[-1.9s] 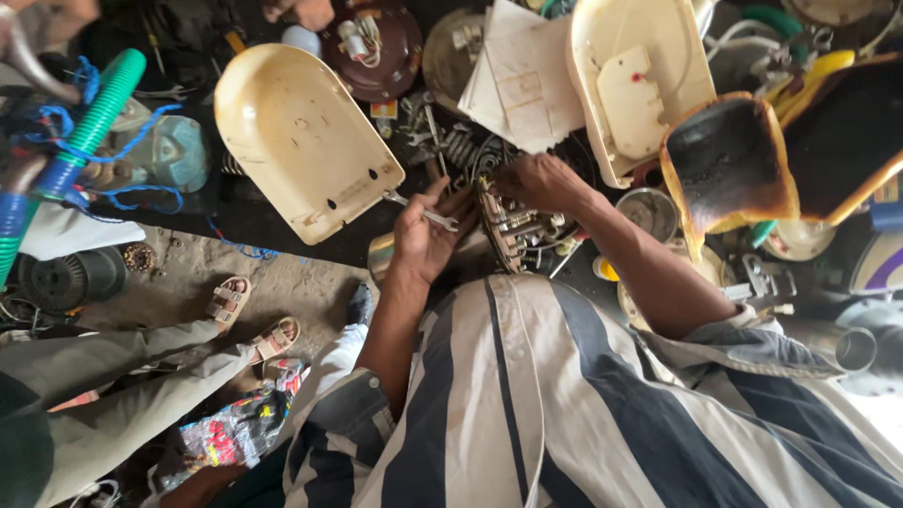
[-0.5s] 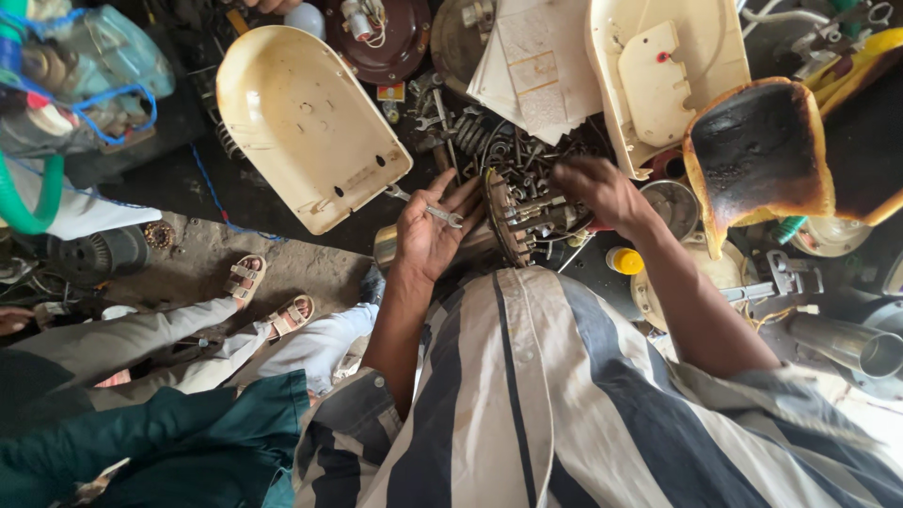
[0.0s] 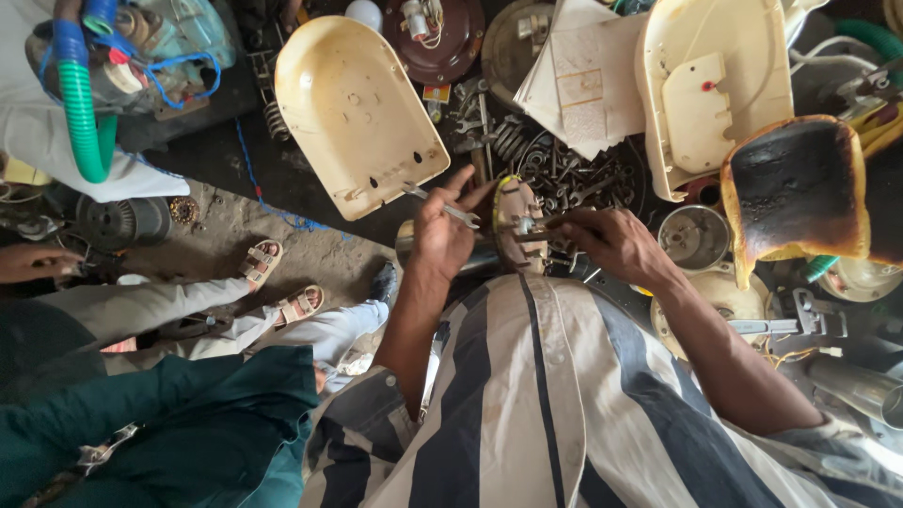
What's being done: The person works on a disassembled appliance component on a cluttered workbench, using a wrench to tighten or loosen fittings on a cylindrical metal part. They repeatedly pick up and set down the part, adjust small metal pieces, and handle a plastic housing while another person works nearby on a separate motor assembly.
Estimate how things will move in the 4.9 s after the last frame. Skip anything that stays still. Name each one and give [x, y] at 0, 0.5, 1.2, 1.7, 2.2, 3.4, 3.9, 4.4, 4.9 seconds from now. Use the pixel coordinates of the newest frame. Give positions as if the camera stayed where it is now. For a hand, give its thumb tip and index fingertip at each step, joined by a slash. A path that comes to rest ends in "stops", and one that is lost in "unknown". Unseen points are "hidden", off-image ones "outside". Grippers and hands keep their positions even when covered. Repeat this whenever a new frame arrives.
small silver open-ended wrench: [443, 206] [364, 221] [325, 210] [360, 224] [355, 206] [362, 195] [363, 191] [353, 177] [359, 180]
metal cylinder with round brown flange and pipe fittings: [508, 229] [451, 221] [418, 205] [430, 245] [421, 242] [428, 234] [437, 233] [441, 230] [448, 231]
rusty rectangular metal bracket with holes: hidden hidden hidden hidden hidden hidden [542, 202] [516, 114] [446, 165]
left hand: [452, 191]/[473, 167] [379, 203]/[389, 166] [356, 194]/[345, 164] [372, 201]/[372, 172] [378, 190]/[385, 161] [381, 178]/[392, 150] [378, 179]/[400, 162] [376, 183]/[403, 145] [378, 171]/[396, 144]
right hand: [566, 227]/[551, 221] [448, 244]/[444, 232] [365, 241]/[362, 189] [564, 191]/[570, 192] [621, 289]/[620, 284] [521, 174]/[528, 165] [564, 189]/[573, 171] [552, 166]/[552, 140] [495, 182]/[490, 158]

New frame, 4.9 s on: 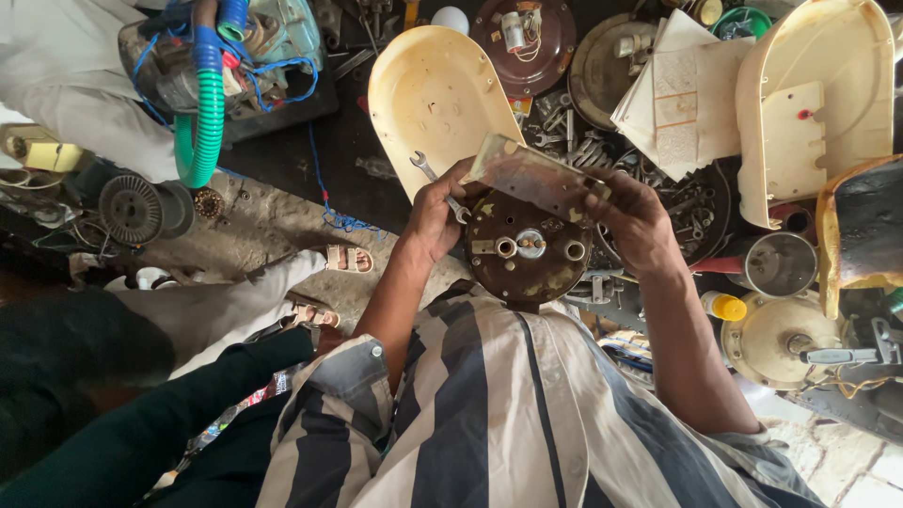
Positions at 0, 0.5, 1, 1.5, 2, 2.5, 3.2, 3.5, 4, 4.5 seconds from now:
rusty rectangular metal bracket with holes: [536, 179] [582, 215] [574, 211] [636, 160] [549, 186] [538, 191] [539, 192] [538, 188] [533, 192] [525, 195]
left hand: [462, 180]/[480, 154] [466, 177]/[493, 153] [466, 185]/[494, 154] [475, 167]/[499, 153] [461, 155]/[491, 158] [459, 153]/[493, 154] [475, 165]/[497, 157] [477, 181]/[492, 159] [480, 183]/[493, 164] [475, 202]/[490, 167]
right hand: [593, 200]/[587, 175] [605, 189]/[621, 197] [607, 184]/[616, 178] [647, 102]/[646, 79] [509, 158]/[499, 147] [492, 172]/[481, 160] [494, 171]/[484, 160] [514, 159]/[504, 145] [568, 177]/[561, 166] [566, 194]/[559, 167]

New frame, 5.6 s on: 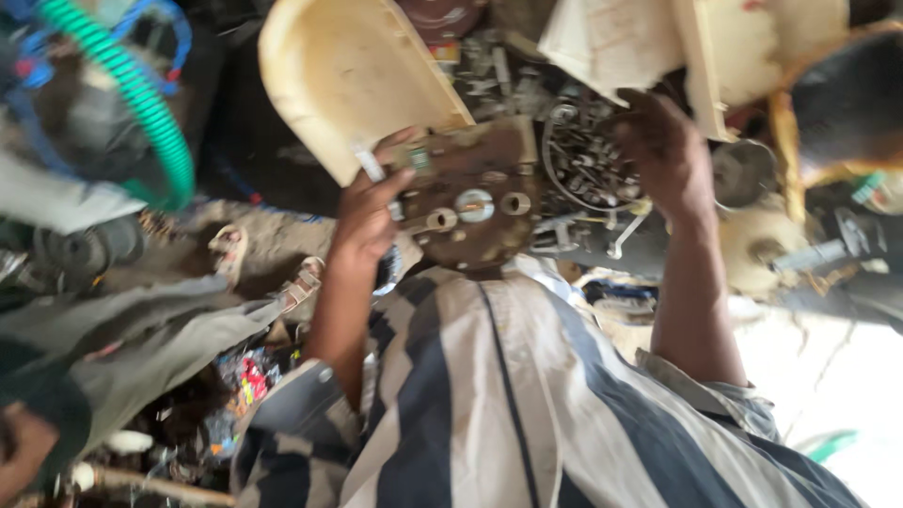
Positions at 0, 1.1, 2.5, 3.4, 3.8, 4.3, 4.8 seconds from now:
small silver open-ended wrench: [378, 179] [368, 188] [399, 165] [401, 163] [403, 147] stops
metal cylinder with round brown flange and pipe fittings: [473, 206] [466, 209] [501, 184] [504, 179] [505, 165] stops
rusty rectangular metal bracket with holes: [466, 154] [443, 159] [467, 147] [469, 143] [469, 135] stops
left hand: [411, 179]/[413, 136] [402, 178]/[398, 141] [436, 163]/[423, 128] [440, 161]/[428, 127] [441, 149]/[428, 118] stops
right hand: [627, 130]/[623, 100] [646, 240]/[651, 236] [457, 150]/[450, 131] [461, 140]/[446, 132] [445, 140]/[461, 108] [440, 133]/[481, 114] [474, 148]/[478, 121]

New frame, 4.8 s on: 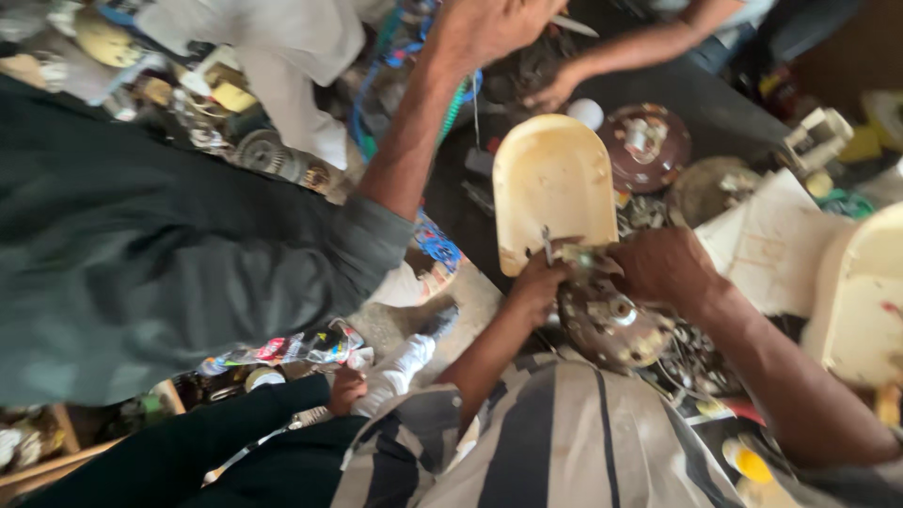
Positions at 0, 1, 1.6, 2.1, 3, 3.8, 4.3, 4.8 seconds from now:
small silver open-ended wrench: [549, 248] [545, 250] [546, 246] [550, 245] [553, 250] [550, 245] [515, 265] [497, 282]
metal cylinder with round brown flange and pipe fittings: [617, 310] [616, 309] [615, 307] [619, 307] [622, 306] [622, 299] [590, 314] [570, 315]
rusty rectangular metal bracket with holes: [607, 267] [607, 266] [601, 263] [598, 262] [596, 261] [596, 255] [580, 269] [565, 270]
left hand: [576, 267]/[582, 242] [573, 268]/[582, 241] [572, 264]/[580, 239] [578, 260]/[584, 237] [581, 261]/[586, 238] [577, 255]/[583, 235] [542, 279]/[551, 262] [524, 284]/[525, 254]
right hand: [612, 277]/[626, 262] [605, 261]/[597, 215] [597, 253]/[605, 249] [601, 262]/[615, 252] [605, 260]/[616, 249] [598, 272]/[621, 260] [805, 310]/[811, 314] [718, 454]/[710, 435]

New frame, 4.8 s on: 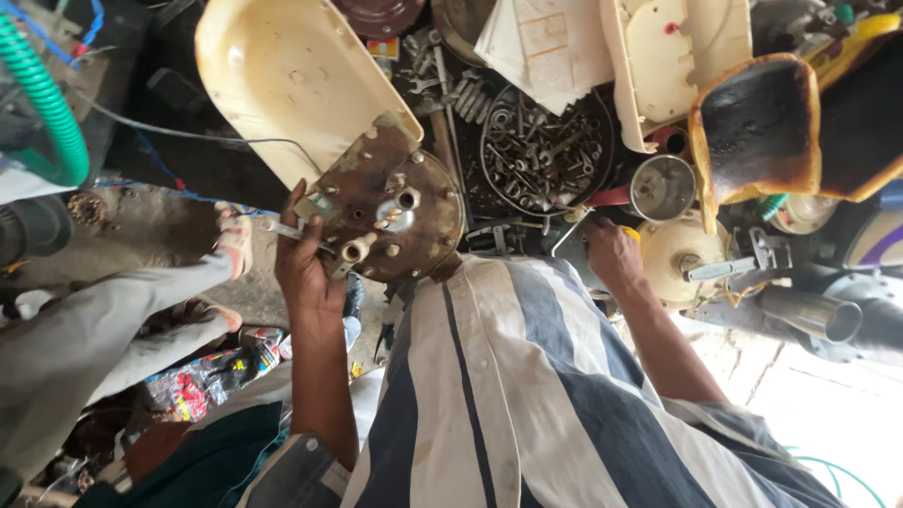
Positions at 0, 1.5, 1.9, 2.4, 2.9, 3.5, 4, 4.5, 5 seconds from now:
small silver open-ended wrench: [293, 234] [310, 182] [311, 175] [308, 173] [309, 173] [312, 167] stops
metal cylinder with round brown flange and pipe fittings: [394, 216] [410, 185] [409, 184] [410, 181] [412, 178] stops
rusty rectangular metal bracket with holes: [358, 172] [374, 142] [373, 140] [375, 135] [375, 132] stops
left hand: [322, 217]/[305, 181] [344, 173]/[327, 141] [345, 169]/[330, 139] [346, 170]/[330, 136] [346, 167]/[332, 136] [347, 161]/[334, 131] stops
right hand: [593, 241]/[581, 229] [393, 128]/[378, 112] [386, 139]/[365, 115] [394, 133]/[369, 106] [397, 122]/[373, 98] [389, 121]/[382, 93] [391, 116]/[378, 90] [401, 126]/[378, 109] [404, 124]/[389, 110]

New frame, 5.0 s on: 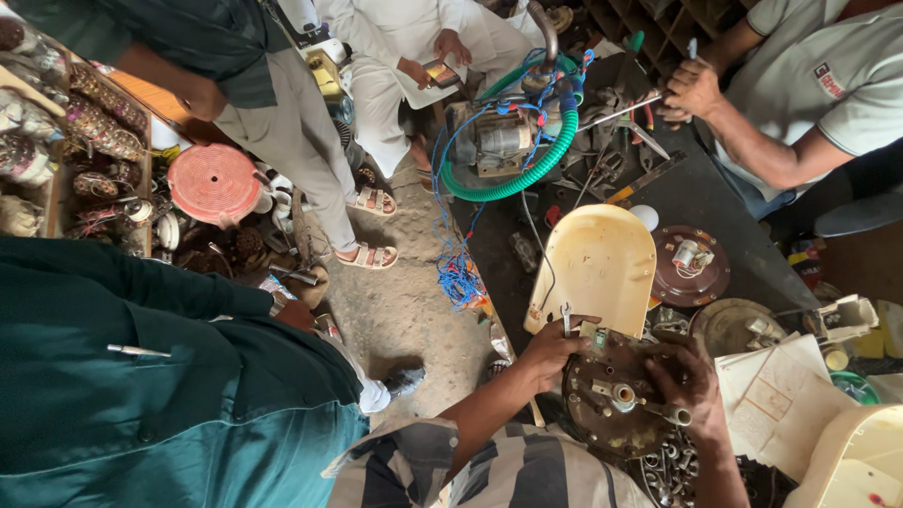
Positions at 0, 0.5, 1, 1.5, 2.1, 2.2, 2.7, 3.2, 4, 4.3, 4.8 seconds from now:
small silver open-ended wrench: [566, 322] [568, 321] [567, 320] [564, 318] [568, 320] [569, 319] [569, 318] [580, 318] [612, 309] stops
metal cylinder with round brown flange and pipe fittings: [621, 397] [624, 396] [621, 394] [618, 393] [621, 396] [622, 393] [621, 392] [630, 394] [641, 392] [636, 393] [637, 399]
rusty rectangular metal bracket with holes: [629, 350] [632, 350] [630, 348] [628, 347] [632, 349] [633, 348] [632, 346] [642, 348] [664, 350] [659, 353] [665, 358]
left hand: [590, 343]/[599, 324] [591, 341]/[600, 323] [590, 342]/[598, 323] [589, 339]/[597, 322] [593, 341]/[600, 323] [593, 341]/[601, 322] [591, 339]/[599, 322] [603, 338]/[613, 321] [632, 327]/[642, 313] [631, 326]/[642, 313] [635, 328]/[647, 319]
right hand: [650, 365]/[651, 351] [650, 365]/[657, 340] [651, 366]/[655, 333] [656, 363]/[648, 349] [658, 361]/[652, 346] [656, 360]/[653, 344] [664, 367]/[652, 350] [661, 368]/[656, 358] [677, 371]/[673, 357] [681, 380]/[674, 363] [682, 388]/[678, 372]

